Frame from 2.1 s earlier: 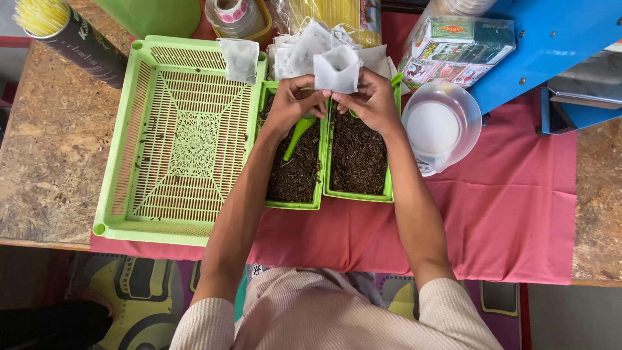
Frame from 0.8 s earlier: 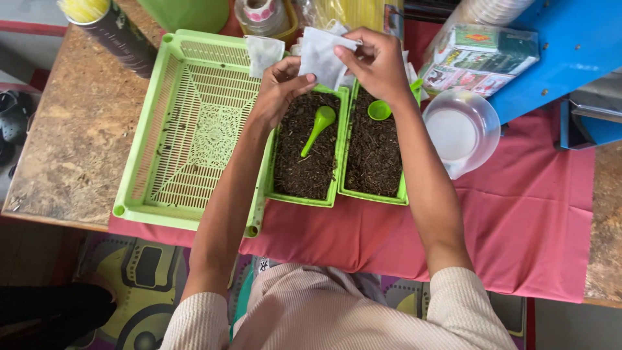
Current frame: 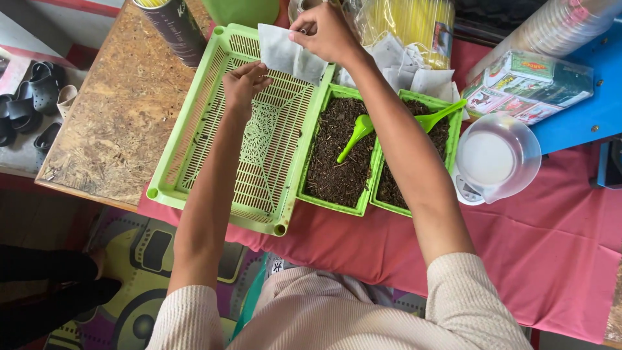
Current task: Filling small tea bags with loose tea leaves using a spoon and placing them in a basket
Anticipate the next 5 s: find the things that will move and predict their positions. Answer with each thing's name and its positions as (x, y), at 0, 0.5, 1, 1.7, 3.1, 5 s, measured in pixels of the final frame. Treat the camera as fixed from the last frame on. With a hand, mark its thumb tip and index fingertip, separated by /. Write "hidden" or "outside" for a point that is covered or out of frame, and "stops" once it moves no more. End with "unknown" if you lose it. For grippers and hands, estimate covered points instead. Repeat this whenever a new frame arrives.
left hand: (265, 65)/(265, 62) (268, 70)/(268, 70) (269, 72)/(268, 71) (266, 72)/(266, 69) (268, 73)/(270, 71) (347, 75)/(348, 79)
right hand: (287, 35)/(288, 34) (291, 45)/(291, 44) (293, 47)/(296, 44) (289, 38)/(292, 40) (297, 40)/(295, 43) (378, 45)/(391, 45)

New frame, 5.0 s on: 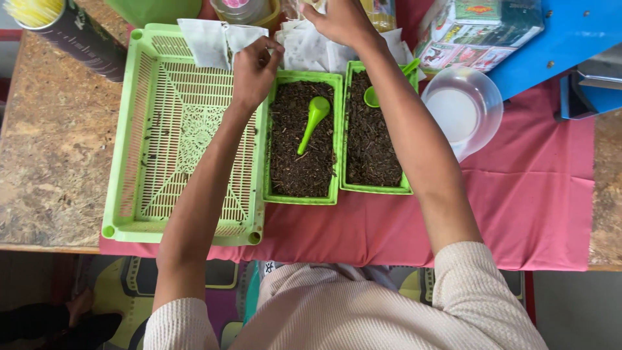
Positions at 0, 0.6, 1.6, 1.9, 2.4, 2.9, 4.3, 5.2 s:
white tea bag: hidden (377, 49) (363, 57) (360, 82) (364, 76) (342, 79) (346, 79) (329, 74)
left hand: (281, 49)/(284, 53) (338, 51)/(340, 43) (359, 59)/(358, 60) (364, 71)/(356, 68) (362, 62)/(363, 59) (341, 70)/(342, 68) (344, 77)/(348, 60) (330, 66)/(327, 43)
right hand: (308, 8)/(322, 6) (373, 45)/(374, 33) (366, 50)/(371, 50) (370, 69)/(374, 71) (374, 62)/(383, 64) (356, 70)/(358, 51) (356, 86)/(355, 84) (372, 72)/(370, 49)

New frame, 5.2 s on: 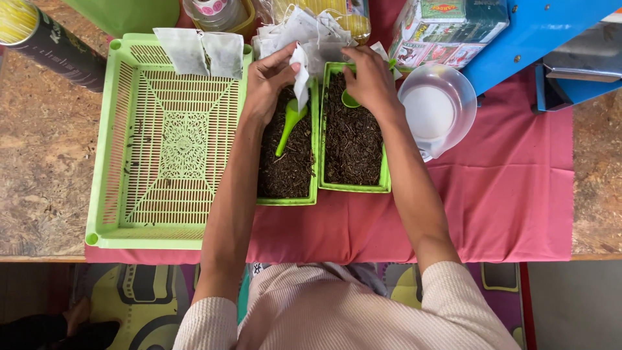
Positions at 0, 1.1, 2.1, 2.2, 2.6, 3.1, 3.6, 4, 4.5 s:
white tea bag: (300, 76) (297, 73) (321, 76) (321, 78) (327, 59) (323, 68) stops
left hand: (300, 69)/(296, 46) (297, 63)/(293, 41) (317, 60)/(315, 53) (319, 59)/(316, 52) (317, 59)/(308, 51) (320, 66)/(320, 59) (321, 71)/(320, 60) (320, 68)/(312, 36) (315, 64)/(317, 58)
right hand: (344, 72)/(341, 50) (329, 72)/(327, 60) (337, 61)/(326, 55) (330, 73)/(326, 62) (330, 58)/(344, 69) (331, 74)/(330, 61) (329, 72)/(328, 67) (334, 65)/(336, 64) (337, 63)/(337, 54)

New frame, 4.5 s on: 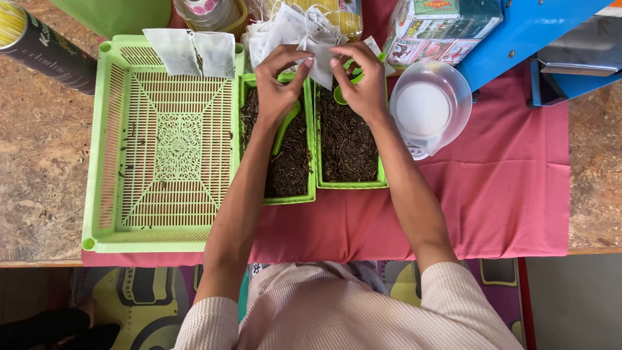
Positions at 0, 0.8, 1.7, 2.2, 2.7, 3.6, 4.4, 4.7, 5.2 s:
left hand: (310, 63)/(312, 57) (310, 62)/(309, 56) (306, 71)/(307, 60) (312, 66)/(294, 31) (313, 70)/(313, 61) (316, 74)/(316, 66) (312, 69)/(313, 61) (308, 66)/(308, 59) (308, 67)/(307, 58)
right hand: (332, 62)/(332, 53) (341, 54)/(342, 42) (344, 52)/(346, 39) (326, 71)/(327, 47) (332, 63)/(337, 61) (312, 97)/(322, 46) (316, 90)/(321, 56) (313, 94)/(324, 54) (316, 89)/(321, 52)

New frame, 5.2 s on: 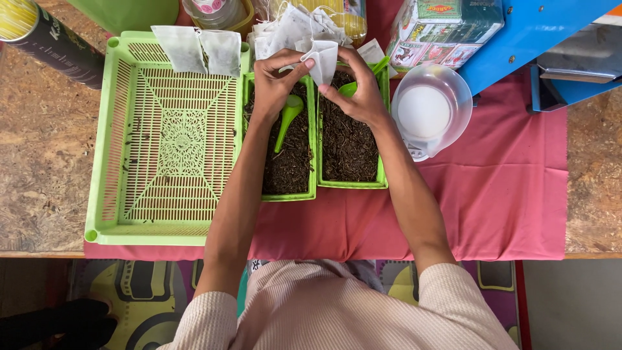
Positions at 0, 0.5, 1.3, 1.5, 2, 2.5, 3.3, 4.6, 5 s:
white tea bag: (323, 62) (323, 65) (318, 75) (316, 74) (324, 74) (315, 62) (314, 62) (311, 57) (326, 66)
green plastic scoop spoon: (354, 86) (354, 86) (354, 86) (354, 86) (354, 86) (358, 87) (352, 87) (350, 81) (345, 99)
left hand: (313, 65)/(312, 57) (314, 65)/(315, 59) (312, 70)/(315, 61) (310, 68)/(312, 59) (315, 68)/(318, 61) (304, 60)/(304, 51) (302, 58)/(303, 50) (300, 50)/(300, 42) (317, 62)/(317, 55)
right hand: (320, 87)/(326, 51) (327, 73)/(331, 65) (332, 77)/(328, 59) (323, 88)/(323, 59) (337, 65)/(341, 62) (358, 69)/(364, 51) (352, 86)/(361, 58) (344, 60)/(356, 31) (342, 92)/(341, 86)

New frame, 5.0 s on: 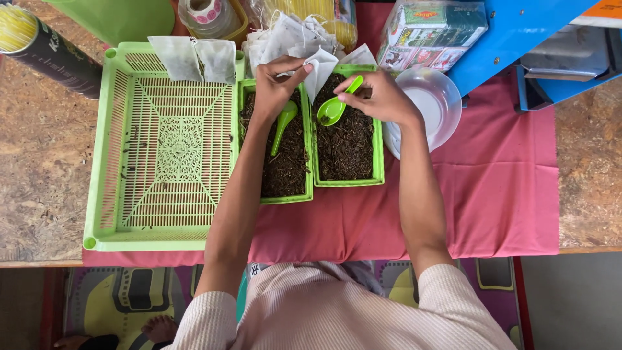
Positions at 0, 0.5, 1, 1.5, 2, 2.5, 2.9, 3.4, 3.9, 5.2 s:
green plastic scoop spoon: (339, 102) (372, 75) (362, 76) (359, 79) (358, 82) (359, 82) (367, 72) (377, 69) (385, 54) (332, 54)
left hand: (311, 68)/(311, 61) (312, 69)/(314, 63) (309, 67)/(310, 56) (310, 68)/(312, 58) (310, 69)/(312, 60) (306, 67)/(307, 58) (307, 68)/(308, 59) (313, 71)/(313, 64) (321, 76)/(320, 68) (325, 71)/(323, 63)
right hand: (337, 96)/(335, 90) (376, 64)/(380, 65) (366, 68)/(364, 62) (361, 73)/(360, 73) (357, 76)/(358, 74) (364, 73)/(364, 70) (374, 62)/(376, 60) (384, 57)/(387, 57) (394, 38)/(396, 40) (333, 51)/(332, 51)

